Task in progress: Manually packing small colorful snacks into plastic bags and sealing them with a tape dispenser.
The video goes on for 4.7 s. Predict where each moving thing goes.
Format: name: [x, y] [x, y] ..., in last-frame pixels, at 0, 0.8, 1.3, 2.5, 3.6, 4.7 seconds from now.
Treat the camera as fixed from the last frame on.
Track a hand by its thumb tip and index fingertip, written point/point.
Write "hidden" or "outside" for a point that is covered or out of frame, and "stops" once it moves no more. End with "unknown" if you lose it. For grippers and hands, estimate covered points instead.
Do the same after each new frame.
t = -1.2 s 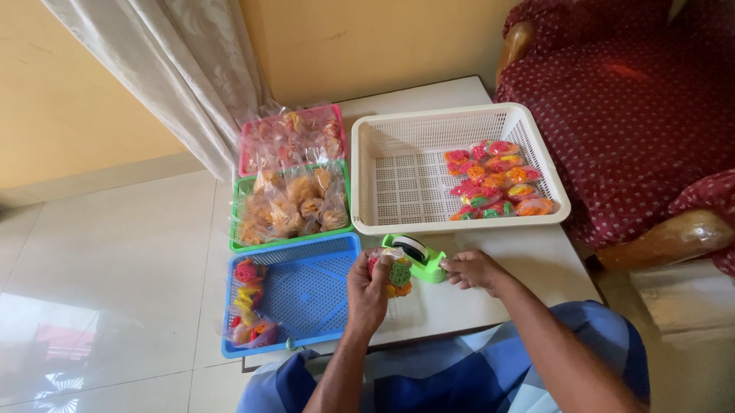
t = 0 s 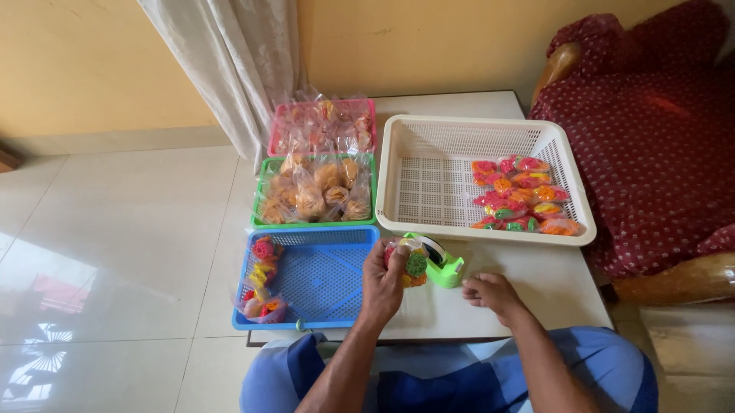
small plastic bag of colorful snacks: [409, 263] [415, 266] [419, 268] [408, 270] [416, 275] [463, 249]
left hand: [397, 247]/[403, 245] [415, 261]/[418, 249] [419, 268]/[424, 254] [395, 255]/[402, 251] [403, 258]/[414, 255] [461, 249]/[458, 247]
right hand: [464, 282]/[465, 289] [429, 262]/[425, 267] [423, 260]/[423, 273] [439, 254]/[438, 262] [417, 248]/[412, 244] [466, 252]/[457, 246]

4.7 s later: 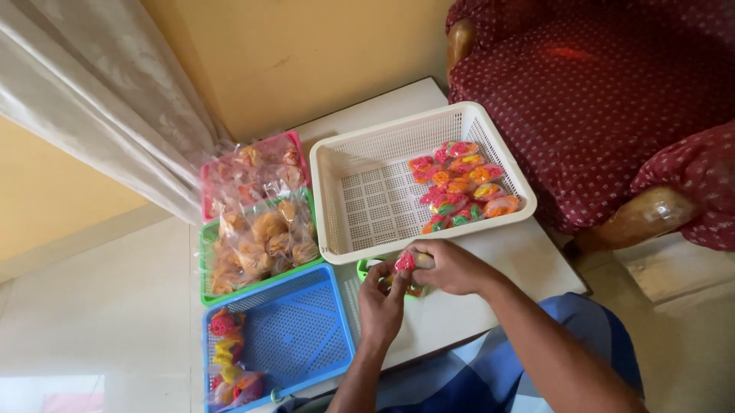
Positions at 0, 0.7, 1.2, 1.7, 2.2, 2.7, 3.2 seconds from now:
small plastic bag of colorful snacks: [411, 265] [436, 173] [443, 165] [432, 162] stops
left hand: [405, 270]/[403, 266] [437, 189]/[426, 164] [444, 193]/[438, 174] [420, 214]/[422, 193] [349, 305]/[358, 289] [217, 411]/[224, 388] [232, 409]/[232, 404]
right hand: [408, 274]/[400, 268] [435, 171]/[425, 169] [451, 181]/[441, 172] [450, 199]/[445, 193] [381, 271]/[375, 269] [268, 376]/[251, 366] [257, 378]/[253, 376]

